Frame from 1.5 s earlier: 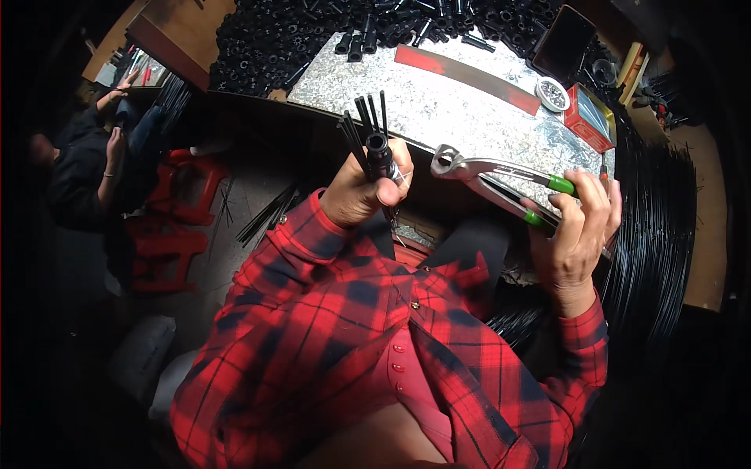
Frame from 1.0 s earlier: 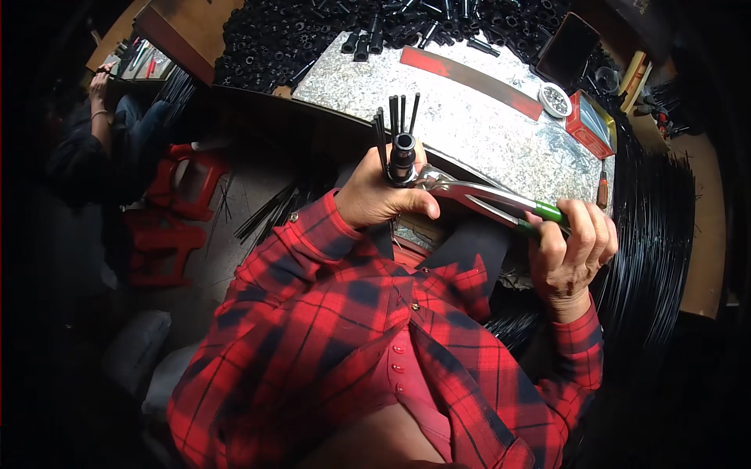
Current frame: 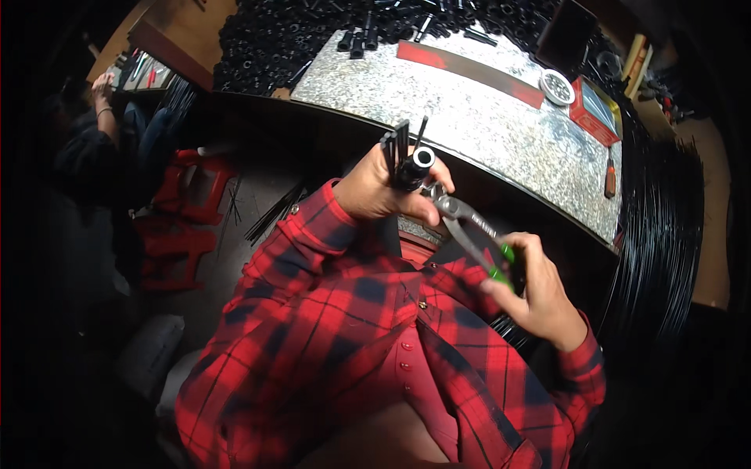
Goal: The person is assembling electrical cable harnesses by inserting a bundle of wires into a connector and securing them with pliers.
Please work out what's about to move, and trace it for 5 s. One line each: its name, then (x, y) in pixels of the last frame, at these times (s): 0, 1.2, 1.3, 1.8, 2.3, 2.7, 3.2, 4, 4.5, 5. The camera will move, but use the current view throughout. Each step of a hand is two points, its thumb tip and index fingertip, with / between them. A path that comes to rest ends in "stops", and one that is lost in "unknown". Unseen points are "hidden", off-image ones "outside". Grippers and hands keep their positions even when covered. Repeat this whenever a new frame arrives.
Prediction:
green-handled pincer pliers: (472, 234) (481, 219) (476, 219) (468, 211) (550, 131) (549, 75) (542, 70) (551, 114) (502, 176) (495, 197)
bundle of black rods with tubular connector: (408, 162) (429, 168) (427, 167) (417, 155) (404, 158) (403, 183) (399, 168) (420, 170) (412, 171) (410, 170)
left hand: (433, 237)/(447, 191) (450, 236)/(445, 198) (449, 232)/(441, 195) (447, 212)/(435, 182) (440, 205)/(433, 163) (433, 244)/(440, 176) (430, 225)/(436, 165) (449, 223)/(445, 152) (443, 227)/(435, 140) (438, 223)/(429, 137)
right hand: (494, 272)/(503, 252) (507, 245)/(498, 209) (501, 250)/(488, 215) (469, 232)/(480, 227) (564, 149)/(565, 146) (566, 91)/(566, 83) (559, 88)/(563, 83) (497, 134)/(489, 134) (427, 193)/(426, 188) (421, 195)/(419, 188)

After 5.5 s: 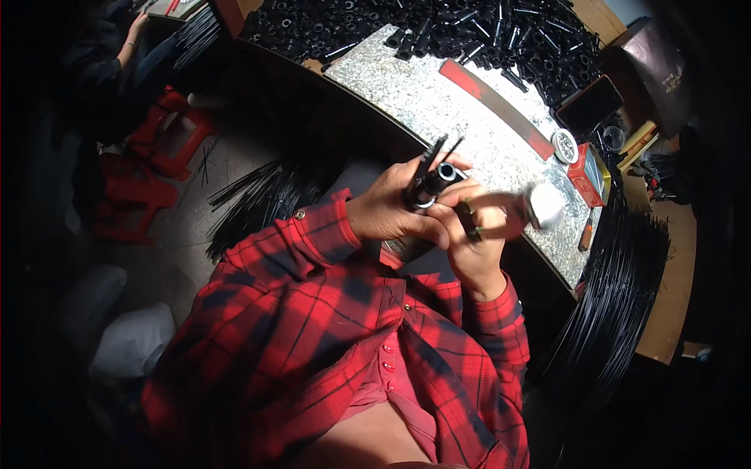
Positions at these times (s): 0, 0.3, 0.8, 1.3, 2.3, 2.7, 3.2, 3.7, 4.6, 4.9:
green-handled pincer pliers: (499, 216) (485, 183) (464, 226) (467, 229) (474, 247) (508, 196) (526, 195) stops
bundle of black rods with tubular connector: (431, 181) (393, 150) (409, 161) (421, 169) (401, 181) (330, 91) (418, 167) (480, 213) (519, 174) (520, 176)
left hand: (452, 247)/(466, 168) (418, 226)/(439, 159) (434, 237)/(447, 186) (443, 239)/(449, 182) (437, 234)/(432, 208) (286, 77)/(381, 90) (308, 81)/(398, 87) (499, 184)/(490, 107) (534, 155)/(539, 145) (537, 159)/(545, 150)
right hand: (435, 207)/(445, 201) (456, 224)/(471, 190) (487, 258)/(485, 205) (486, 259)/(487, 206) (465, 275)/(469, 225) (497, 218)/(521, 189) (494, 260)/(515, 215) (435, 228)/(448, 238) (507, 181)/(503, 175) (514, 171)/(510, 174)

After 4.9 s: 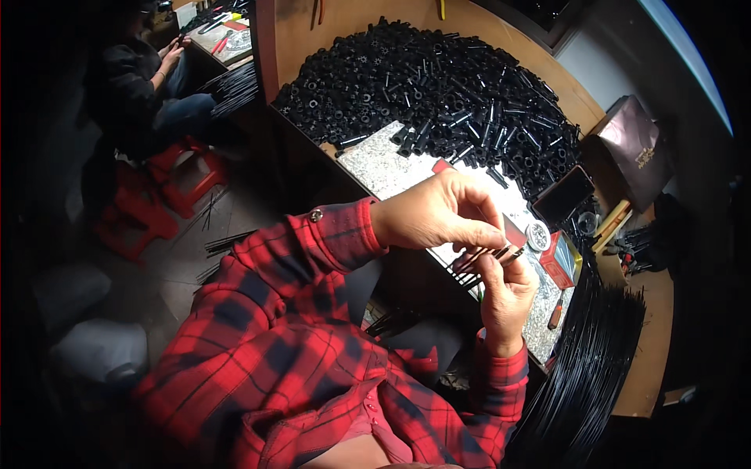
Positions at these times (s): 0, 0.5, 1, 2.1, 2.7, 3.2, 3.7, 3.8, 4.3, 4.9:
bundle of black rods with tubular connector: (483, 259) (493, 259) (496, 260) (482, 244) (475, 243) (467, 249) (476, 257) (487, 240) (453, 239) (425, 264)
black plastic round connector cap: hidden hidden hidden (491, 209) (490, 215) (485, 224) (500, 237) (510, 209) (475, 205) (451, 215)
left hand: (496, 245)/(503, 238) (351, 104)/(344, 102) (339, 115)/(340, 108) (481, 220)/(500, 204) (479, 214)/(497, 208) (474, 223)/(493, 216) (491, 231)/(512, 226) (494, 207)/(509, 199) (465, 222)/(480, 203) (462, 239)/(473, 224)
right hand: (481, 256)/(478, 259) (503, 252)/(503, 252) (503, 255)/(508, 262) (476, 243)/(483, 240) (477, 239)/(469, 234) (474, 248)/(463, 241) (478, 254)/(466, 250) (485, 239)/(478, 235) (455, 234)/(454, 234) (438, 240)/(451, 246)

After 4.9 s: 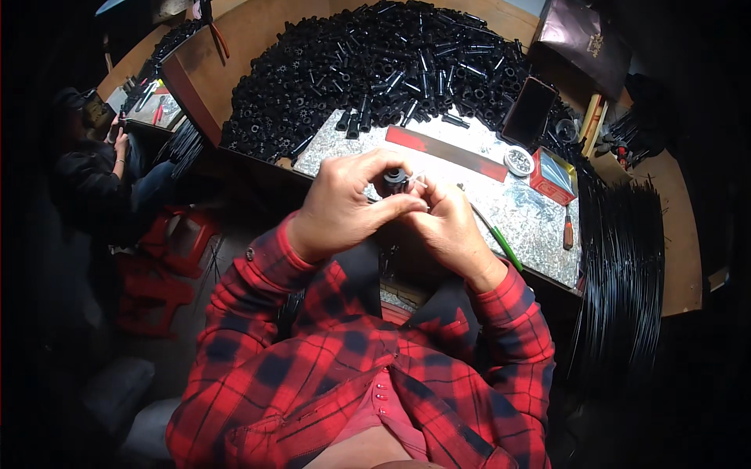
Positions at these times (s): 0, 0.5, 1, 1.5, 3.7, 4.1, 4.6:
green-handled pincer pliers: (486, 223) (486, 223) (475, 217) (491, 215) (435, 286) (438, 284) (483, 229)
bundle of black rods with tubular connector: (391, 234) (388, 255) (385, 273) (377, 281) hidden hidden hidden
black plastic round connector cap: (395, 177) (392, 195) (390, 209) (383, 222) (392, 256) (391, 254) (383, 249)
left hand: (412, 196)/(416, 177) (395, 196)/(399, 166) (411, 212)/(403, 208) (409, 231)/(393, 219) (417, 304)/(416, 256) (420, 296)/(415, 250) (417, 288)/(408, 230)
right hand: (397, 206)/(414, 206) (408, 225)/(425, 220) (476, 241)/(493, 237) (488, 245)/(502, 243) (465, 311)/(448, 281) (449, 305)/(447, 291) (491, 246)/(496, 243)

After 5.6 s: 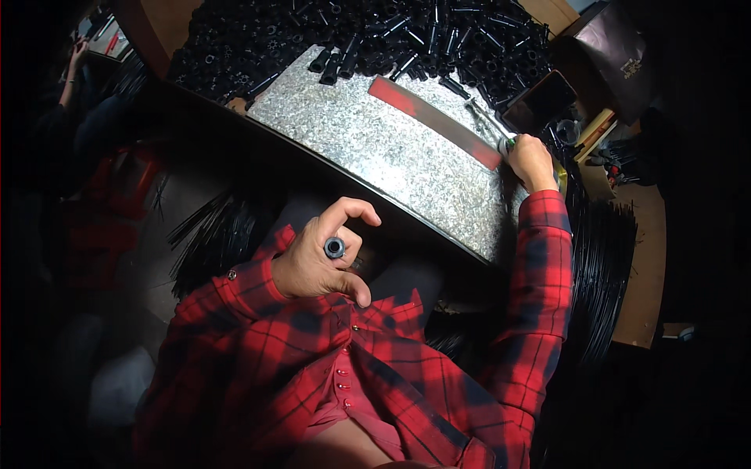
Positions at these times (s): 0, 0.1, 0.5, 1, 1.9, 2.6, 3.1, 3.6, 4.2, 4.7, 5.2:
green-handled pincer pliers: (493, 125) (494, 123) (497, 122) (504, 118) (473, 213) (444, 254) (432, 269) (415, 187) (398, 267) (409, 268) (407, 271)
black plastic round connector cap: (334, 247) (335, 246) (334, 240) (331, 241) (361, 246) (364, 258) (357, 256) (329, 239) (330, 232) (344, 241) (346, 241)
left hand: (363, 309)/(369, 221) (364, 307)/(370, 221) (364, 298)/(367, 217) (362, 294)/(364, 216) (403, 297)/(390, 212) (407, 305)/(396, 222) (400, 300)/(388, 220) (372, 293)/(361, 202) (378, 291)/(364, 203) (393, 292)/(376, 216) (393, 283)/(372, 218)
right hand: (519, 149)/(519, 149) (519, 150)/(518, 149) (514, 149)/(518, 143) (514, 145)/(520, 140) (417, 241)/(409, 243) (383, 269)/(384, 263) (364, 279)/(373, 264) (354, 254)/(371, 239) (425, 295)/(417, 249) (438, 283)/(434, 247) (441, 295)/(430, 251)

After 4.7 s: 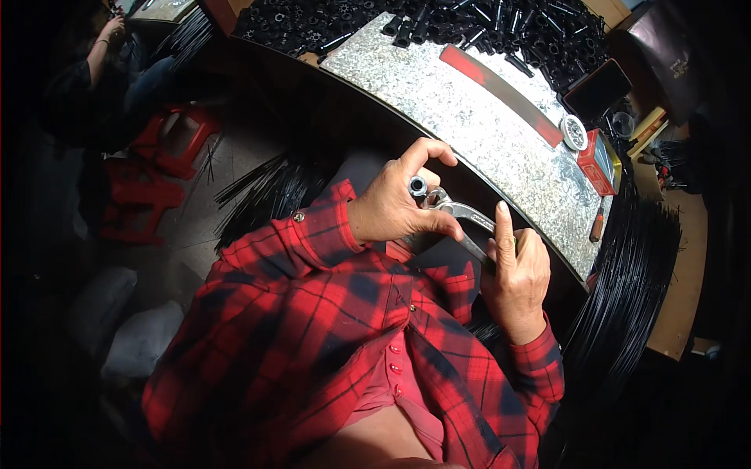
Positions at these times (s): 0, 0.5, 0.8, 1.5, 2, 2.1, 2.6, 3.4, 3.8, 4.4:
green-handled pincer pliers: (472, 229) (469, 232) (471, 233) (465, 231) (460, 242) (461, 244) (488, 221) (547, 199) stops
black plastic round connector cap: (417, 185) (418, 187) (421, 191) (417, 188) (411, 192) (413, 196) (368, 125) hidden hidden hidden
small bunch of loose black rods: hidden hidden hidden hidden hidden hidden hidden hidden (613, 245) (635, 230)
left hand: (461, 242)/(450, 165) (460, 234)/(445, 167) (462, 238)/(445, 171) (458, 243)/(447, 164) (451, 247)/(446, 165) (452, 242)/(447, 174) (342, 148)/(378, 57) (319, 118)/(320, 125) (323, 133)/(318, 118) (337, 150)/(337, 136)
right hand: (500, 245)/(503, 203) (502, 258)/(498, 207) (504, 256)/(503, 208) (500, 257)/(502, 206) (498, 267)/(497, 223) (497, 268)/(494, 227) (494, 250)/(515, 205) (593, 255)/(609, 263) (596, 261)/(605, 264) (626, 252)/(628, 260)

